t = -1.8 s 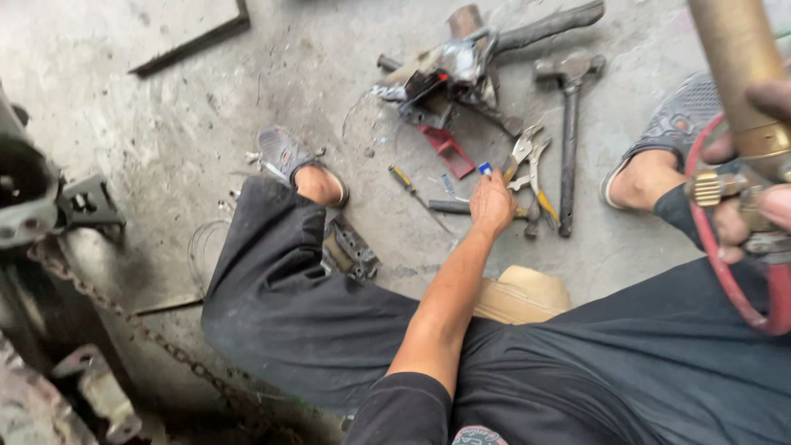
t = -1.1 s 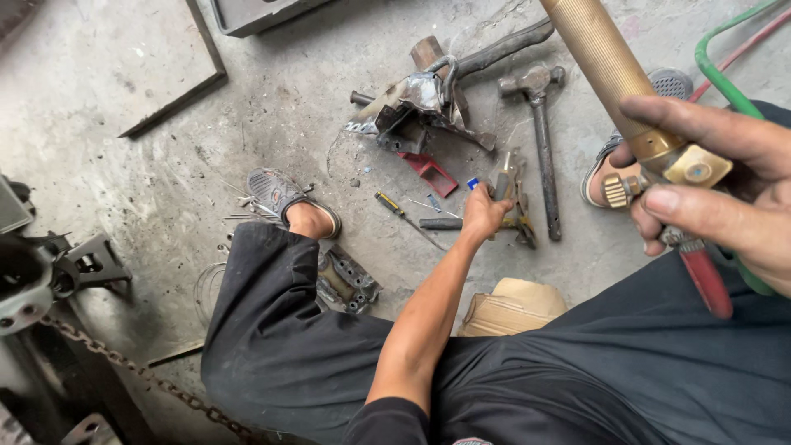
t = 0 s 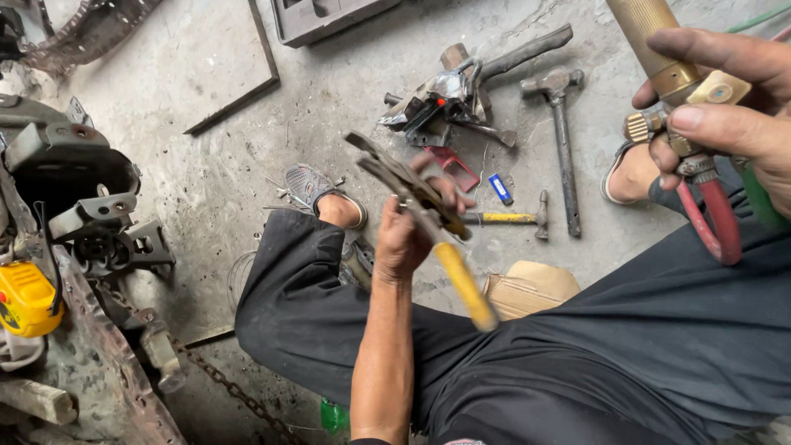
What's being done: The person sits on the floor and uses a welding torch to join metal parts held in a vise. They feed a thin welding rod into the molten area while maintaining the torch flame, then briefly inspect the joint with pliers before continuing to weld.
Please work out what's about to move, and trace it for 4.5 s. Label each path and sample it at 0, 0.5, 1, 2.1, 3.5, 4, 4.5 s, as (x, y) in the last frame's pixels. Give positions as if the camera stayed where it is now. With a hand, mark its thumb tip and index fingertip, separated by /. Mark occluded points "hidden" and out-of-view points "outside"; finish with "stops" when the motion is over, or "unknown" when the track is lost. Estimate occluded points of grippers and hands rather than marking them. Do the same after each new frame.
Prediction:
brass welding torch: (658, 43) (661, 36) (627, 31) (592, 12) (607, 43) (610, 50) (609, 39)
yellow-handled locking pliers: (418, 204) (425, 180) (465, 195) (403, 150) (416, 150) (420, 147) (455, 170)
left hand: (403, 212)/(428, 162) (400, 191)/(440, 167) (456, 171)/(473, 185) (396, 163)/(426, 132) (422, 158)/(424, 160) (435, 162)/(431, 158) (466, 195)/(459, 184)
right hand: (679, 110)/(657, 37) (687, 106)/(667, 50) (674, 117)/(653, 49) (639, 119)/(617, 62) (649, 146)/(630, 80) (653, 149)/(631, 85) (653, 142)/(630, 77)

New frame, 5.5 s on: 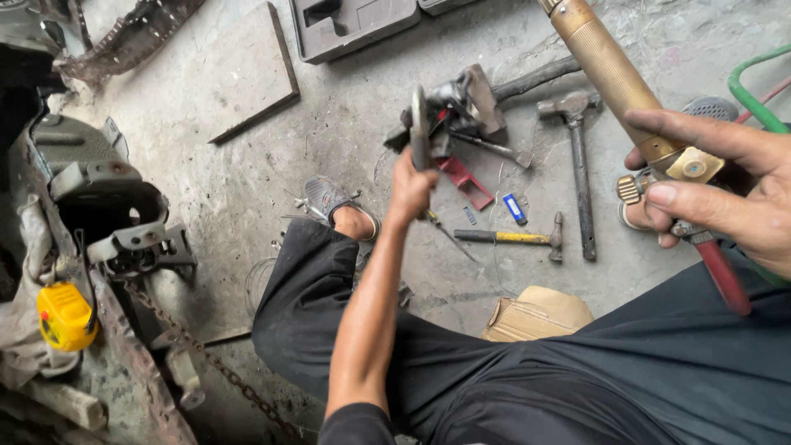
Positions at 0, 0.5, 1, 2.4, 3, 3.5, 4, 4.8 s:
brass welding torch: (618, 82) (623, 74) (613, 89) (680, 33) hidden hidden hidden (688, 14)
yellow-handled locking pliers: (420, 130) (417, 156) (399, 114) (442, 198) (443, 167) (462, 164) (554, 150) (355, 158)
welded metal bracket: (451, 111) (404, 93) (404, 93) (404, 93) (404, 93) (407, 107) (423, 99) (423, 99)
left hand: (437, 173)/(432, 154) (426, 166)/(434, 153) (404, 124)/(419, 116) (450, 204)/(465, 191) (456, 184)/(457, 167) (475, 193)/(448, 167) (558, 182)/(552, 169) (377, 193)/(369, 131)
right hand: (664, 188)/(643, 122) (665, 178)/(645, 115) (672, 192)/(653, 135) (743, 183)/(722, 135) (751, 155)/(730, 111) (780, 152)/(759, 111) (788, 137)/(767, 95) (751, 153)/(736, 108)

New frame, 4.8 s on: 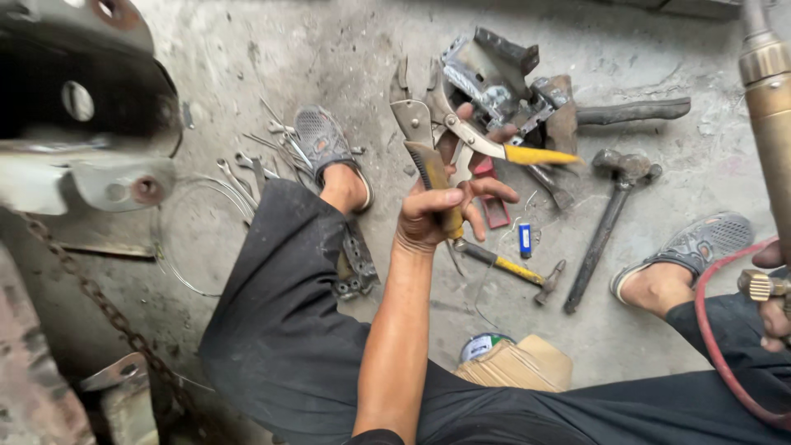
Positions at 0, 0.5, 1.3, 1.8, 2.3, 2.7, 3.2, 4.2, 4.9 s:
brass welding torch: (775, 142) (728, 187) (736, 185) (729, 192) (764, 141) (768, 143) (776, 144) (790, 138) (790, 156)
yellow-handled locking pliers: (439, 142) (429, 125) (434, 119) (436, 137) (473, 193) (474, 200) (507, 200) (542, 189) (548, 195)
welded metal bracket: (497, 87) (497, 87) (500, 86) (489, 102) (500, 143) (503, 148) (500, 143) (499, 138) (495, 137)
left hand: (452, 202)/(468, 115) (430, 151)/(426, 148) (438, 139)/(433, 142) (435, 157)/(426, 156) (487, 190)/(479, 193) (485, 196)/(481, 197) (518, 190)/(528, 192) (576, 204)/(569, 192) (582, 215)/(574, 192)
right hand: (756, 290)/(756, 242) (734, 293)/(737, 247) (745, 292)/(754, 234) (739, 311)/(737, 259) (767, 281)/(752, 240) (767, 267)/(744, 236) (771, 241)/(743, 226) outside (747, 233)/(744, 259)

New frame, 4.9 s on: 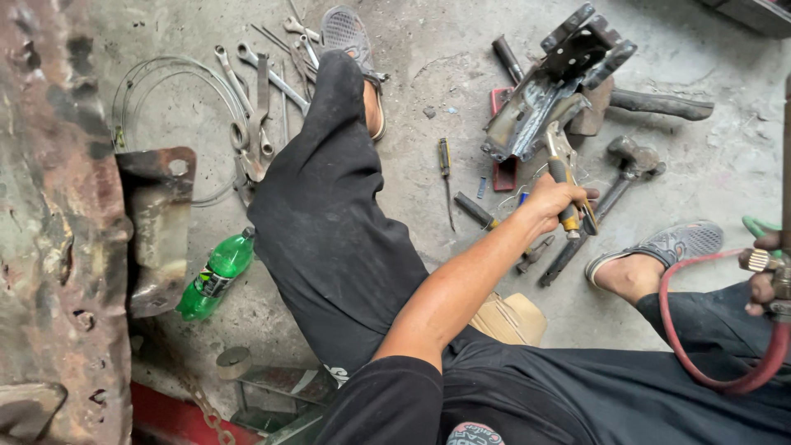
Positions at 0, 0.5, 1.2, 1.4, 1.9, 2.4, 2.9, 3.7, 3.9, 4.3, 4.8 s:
brass welding torch: (786, 179) (776, 170) (769, 229) (775, 249) (772, 222) (745, 197) (590, 182) (607, 169) (611, 165) (592, 166) (591, 135)
yellow-handled locking pliers: (562, 171) (561, 173) (564, 248) (558, 258) stops
welded metal bracket: (556, 84) (557, 83) (617, 111) stops
thin welding rod: (508, 221) (508, 221) (508, 221) (508, 221) (503, 227) (631, 178) (642, 82) (651, 141) (595, 139) (553, 99) (551, 153)
left hand: (585, 197)/(581, 176) (584, 200)/(579, 180) (546, 264)/(549, 247) (529, 251)/(526, 238) (471, 238)/(469, 231) (560, 197)/(556, 202) (589, 125)/(593, 131) (602, 107)/(610, 111) (556, 110)/(556, 107) (499, 122)/(509, 123) (489, 166)/(487, 162)
right hand: (725, 242)/(716, 264) (747, 250)/(720, 247) (754, 305)/(776, 260) (745, 313)/(771, 261) (763, 324)/outside (704, 277)/(731, 223) (577, 268)/(624, 203) (573, 239)/(599, 182) (581, 230)/(612, 180) (560, 221)/(586, 181) (569, 179)/(593, 148)

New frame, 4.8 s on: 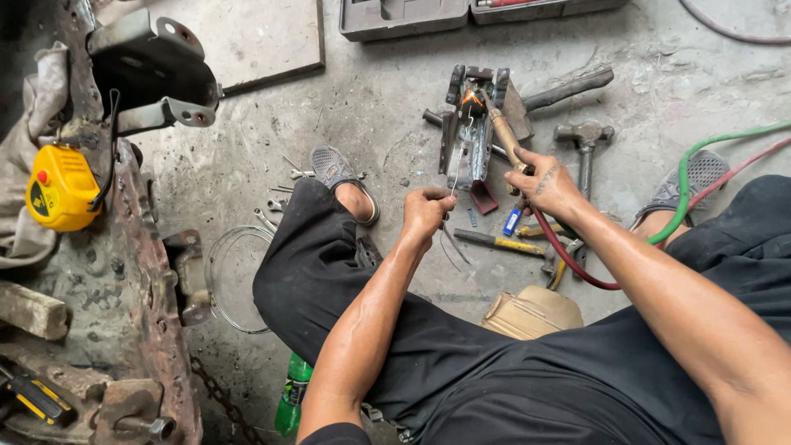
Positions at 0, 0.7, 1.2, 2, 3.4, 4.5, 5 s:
right hand: (508, 176)/(520, 146) (502, 185)/(512, 158) (503, 179)/(508, 158) (509, 166)/(512, 150) (515, 167)/(517, 152) stops

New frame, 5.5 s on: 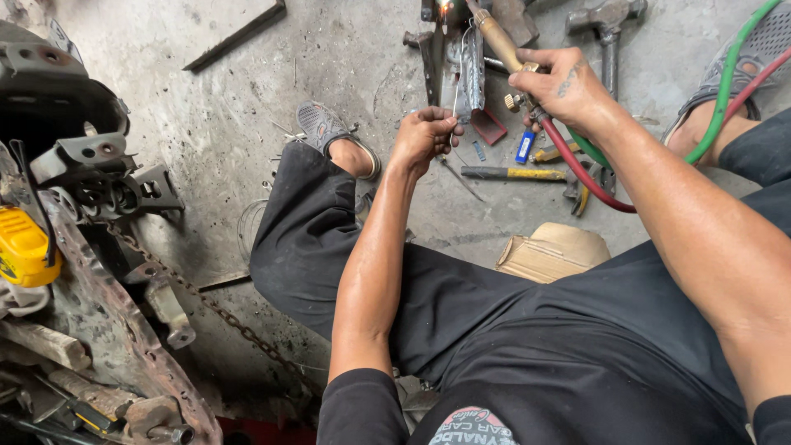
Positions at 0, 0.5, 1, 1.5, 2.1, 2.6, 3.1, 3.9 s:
thin welding rod: (459, 80) (432, 120) (392, 111) (401, 136) (409, 55) (426, 72) (440, 103) (448, 108)
left hand: (452, 118)/(453, 118) (400, 131)/(403, 131) (352, 108)/(353, 109) (363, 100)/(346, 87) (409, 90)/(411, 86) (412, 100)/(420, 96) (426, 140)/(430, 135) (442, 147)/(445, 145)
right hand: (513, 79)/(516, 54) (523, 76)/(527, 49) (524, 87)/(527, 58) (513, 91)/(520, 63) (509, 96)/(516, 67) (510, 94)/(518, 65) (509, 90)/(520, 59) (509, 86)/(514, 60)

